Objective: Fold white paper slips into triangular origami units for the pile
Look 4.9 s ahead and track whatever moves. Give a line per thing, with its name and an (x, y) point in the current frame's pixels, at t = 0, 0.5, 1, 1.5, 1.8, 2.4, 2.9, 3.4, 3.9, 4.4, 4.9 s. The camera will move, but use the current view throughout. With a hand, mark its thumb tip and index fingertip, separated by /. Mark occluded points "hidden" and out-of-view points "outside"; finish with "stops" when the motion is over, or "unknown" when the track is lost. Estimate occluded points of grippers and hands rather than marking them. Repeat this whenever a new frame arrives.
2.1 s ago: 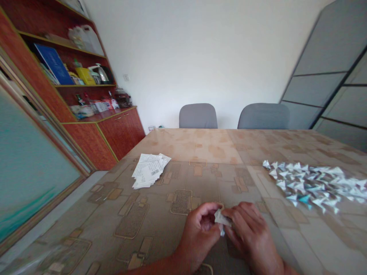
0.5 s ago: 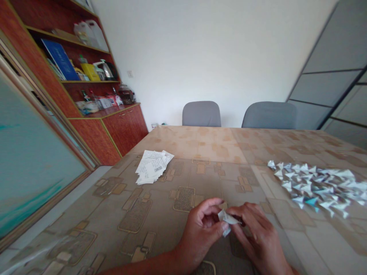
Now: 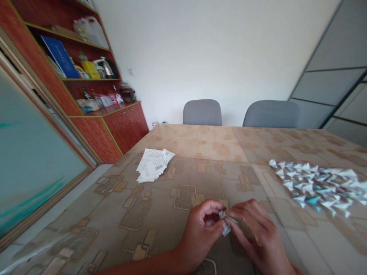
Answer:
left hand: (229, 223)/(226, 214) (227, 218)/(223, 213) (226, 214)/(227, 214) (226, 209)/(222, 212) (228, 216)/(225, 221) (227, 215)/(224, 221) (224, 212)/(221, 216) (226, 215)/(225, 217) (224, 211)/(222, 216) (224, 211)/(224, 215) (226, 214)/(224, 218)
right hand: (230, 218)/(226, 219) (230, 216)/(222, 215) (231, 217)/(224, 219) (230, 215)/(229, 221) (231, 215)/(231, 222) (230, 214)/(229, 225) (227, 215)/(227, 219) (227, 215)/(227, 219) (229, 217)/(230, 221) (228, 218)/(231, 229) (229, 211)/(229, 220)

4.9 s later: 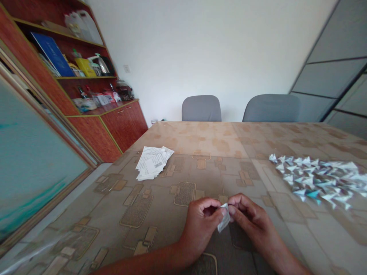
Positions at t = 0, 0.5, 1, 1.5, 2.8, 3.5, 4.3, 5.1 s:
small folded white paper slip: (224, 218) (226, 220) (225, 218) (227, 211) (226, 205) (221, 204) (228, 210) (223, 205)
left hand: (226, 210)/(225, 214) (231, 213)/(230, 216) (229, 215)/(229, 219) (229, 217)/(221, 206) (221, 204)/(218, 195) (221, 200)/(225, 205) (225, 215)/(227, 208) (228, 210)/(225, 211)
right hand: (229, 206)/(229, 215) (228, 207)/(228, 216) (229, 208)/(231, 218) (228, 209)/(229, 209) (230, 205)/(232, 209) (233, 223)/(228, 219) (233, 206)/(229, 211) (233, 210)/(224, 207)

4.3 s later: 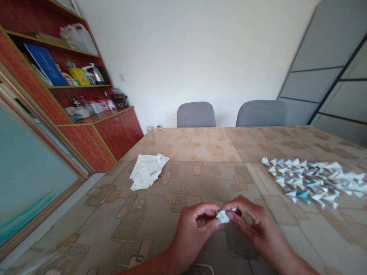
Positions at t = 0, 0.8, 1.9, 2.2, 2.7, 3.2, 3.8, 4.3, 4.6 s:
small folded white paper slip: (223, 216) (218, 211) (217, 212) (217, 213) (217, 213) (216, 216) (219, 220) stops
left hand: (221, 222)/(223, 215) (223, 216)/(220, 217) (219, 211)/(220, 215) (217, 211)/(211, 209) (216, 209)/(219, 208) (216, 209)/(220, 211) (224, 220)/(223, 214) (225, 226)/(226, 216) (224, 224)/(227, 219)
right hand: (227, 212)/(224, 217) (228, 216)/(219, 214) (225, 216)/(222, 221) (224, 217)/(222, 222) (224, 215)/(221, 218) (224, 222)/(217, 223) (225, 214)/(224, 223) (222, 219)/(227, 227) (224, 214)/(225, 224)

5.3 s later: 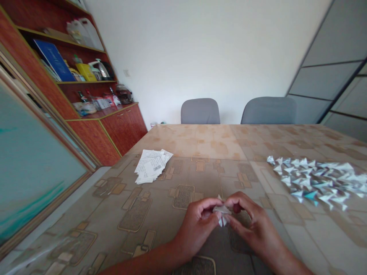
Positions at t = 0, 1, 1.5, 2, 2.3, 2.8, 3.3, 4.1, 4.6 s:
small folded white paper slip: (222, 215) (222, 219) (223, 220) (224, 221) (225, 220) (224, 222) (226, 220) (226, 221) (224, 218)
left hand: (223, 214)/(226, 206) (220, 206)/(227, 204) (222, 209)/(227, 201) (227, 214)/(229, 204) (229, 216)/(229, 204) (227, 215)/(226, 202) (230, 223)/(229, 206) (230, 226)/(232, 210) (226, 224)/(224, 204)
right hand: (226, 212)/(228, 212) (227, 218)/(221, 213) (227, 217)/(221, 214) (226, 215)/(221, 214) (230, 216)/(224, 210) (227, 215)/(219, 216) (233, 218)/(227, 217) (229, 220)/(225, 220) (231, 218)/(224, 216)

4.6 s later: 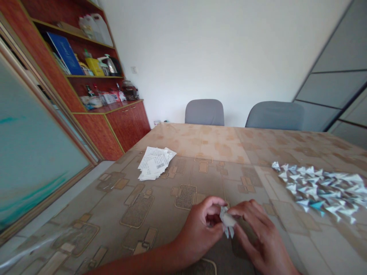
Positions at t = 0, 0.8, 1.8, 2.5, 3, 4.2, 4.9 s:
left hand: (229, 228)/(228, 207) (227, 221)/(230, 220) (226, 212)/(228, 219) (226, 210)/(226, 216) (228, 216)/(228, 221) (228, 222)/(221, 212) (229, 221)/(222, 215)
right hand: (235, 223)/(228, 219) (231, 221)/(227, 220) (235, 218)/(235, 220) (234, 212)/(232, 221) (229, 216)/(229, 223) (228, 216)/(230, 223) (229, 211)/(231, 221)

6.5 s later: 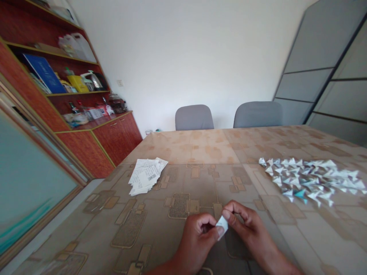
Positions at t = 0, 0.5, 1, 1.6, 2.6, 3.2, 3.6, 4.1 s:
small folded white paper slip: (222, 226) (223, 228) (224, 216) (223, 216) (224, 224) (222, 218) (222, 216) (217, 216)
left hand: (222, 228)/(219, 238) (223, 228)/(220, 237) (222, 221)/(223, 228) (223, 224)/(223, 223) (223, 225)/(226, 241) (221, 221)/(224, 232) (221, 220)/(224, 233) (215, 211)/(213, 216)
right hand: (223, 211)/(227, 225) (223, 213)/(227, 224) (228, 205)/(231, 215) (226, 208)/(229, 215) (221, 218)/(224, 231) (228, 209)/(224, 206) (232, 204)/(226, 202) (227, 220)/(223, 224)

